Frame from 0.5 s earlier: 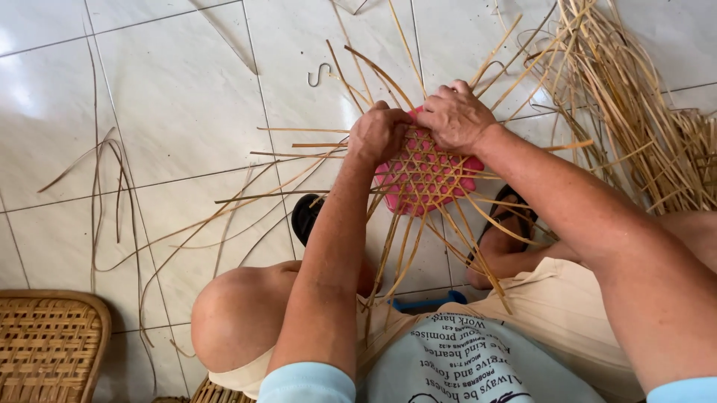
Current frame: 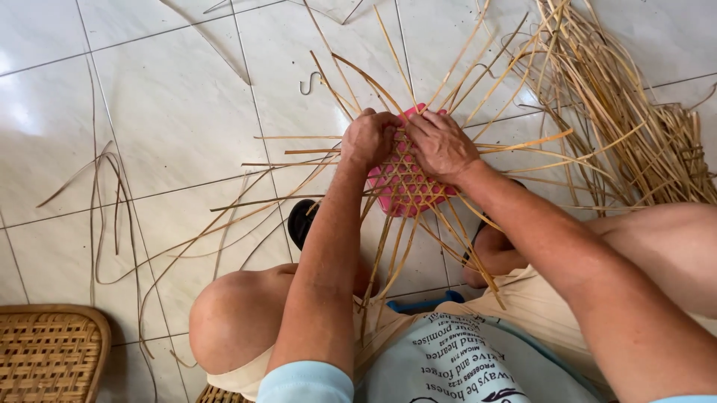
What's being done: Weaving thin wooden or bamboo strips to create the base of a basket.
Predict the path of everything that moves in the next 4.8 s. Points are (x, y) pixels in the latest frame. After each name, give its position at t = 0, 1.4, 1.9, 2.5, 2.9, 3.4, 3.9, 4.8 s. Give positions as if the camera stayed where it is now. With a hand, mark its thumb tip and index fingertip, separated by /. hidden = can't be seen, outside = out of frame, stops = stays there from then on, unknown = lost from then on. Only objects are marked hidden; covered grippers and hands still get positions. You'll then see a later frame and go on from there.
woven bamboo basket base: (408, 171) (413, 170) (412, 173) (409, 167) (408, 170) (410, 170) (418, 168) (378, 70)
left hand: (393, 130)/(400, 125) (396, 118)/(402, 118) (381, 141)/(373, 147) (388, 142)/(381, 128) (392, 162)/(397, 127) (394, 148)/(394, 138) (390, 166)/(390, 137) unknown
right hand: (408, 150)/(404, 126) (409, 157)/(406, 128) (408, 156)/(404, 128) (410, 155)/(405, 129) (411, 156)/(407, 130) (410, 154)/(406, 129) (440, 146)/(444, 131) (447, 48)/(459, 46)

